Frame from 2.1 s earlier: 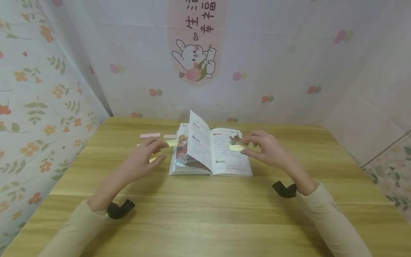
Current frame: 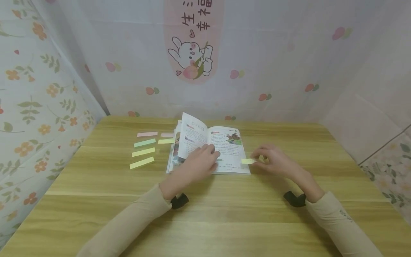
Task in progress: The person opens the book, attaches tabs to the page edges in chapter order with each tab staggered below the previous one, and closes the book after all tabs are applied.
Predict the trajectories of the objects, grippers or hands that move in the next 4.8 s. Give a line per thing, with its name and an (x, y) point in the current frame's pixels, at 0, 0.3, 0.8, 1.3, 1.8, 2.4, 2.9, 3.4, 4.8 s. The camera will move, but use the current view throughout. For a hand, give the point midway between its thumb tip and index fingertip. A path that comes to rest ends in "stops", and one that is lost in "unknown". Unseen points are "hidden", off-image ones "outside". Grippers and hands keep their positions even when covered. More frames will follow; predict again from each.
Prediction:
left hand: (219, 162) (226, 163) (237, 168) (242, 172) (244, 174) (244, 173) (243, 173) (242, 173) (215, 150)
right hand: (255, 163) (256, 164) (255, 165) (256, 166) (256, 166) (252, 165) (250, 165) (249, 164) (235, 152)

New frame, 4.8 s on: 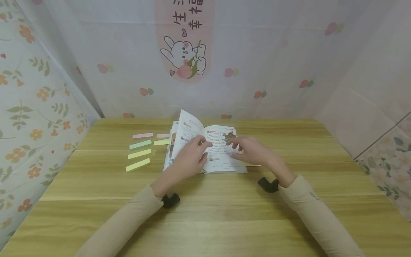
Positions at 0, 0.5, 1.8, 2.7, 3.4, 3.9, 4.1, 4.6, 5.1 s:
left hand: (211, 150) (195, 148) (173, 159) (171, 157) (171, 144) (178, 140) (187, 139) (206, 145) (211, 152)
right hand: (231, 151) (221, 150) (195, 166) (198, 165) (187, 160) (186, 155) (189, 148) (203, 137) (216, 140)

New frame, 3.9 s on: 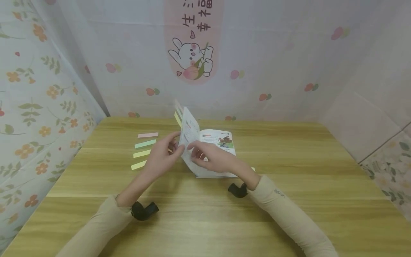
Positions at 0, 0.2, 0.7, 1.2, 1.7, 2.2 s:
blue illustrated book: (202, 148) (206, 148) (212, 149) (215, 147) (217, 149) (218, 152)
left hand: (185, 140) (193, 139) (213, 145) (217, 153) (217, 159) (217, 163)
right hand: (192, 155) (195, 148) (209, 137) (222, 141) (234, 151) (237, 161)

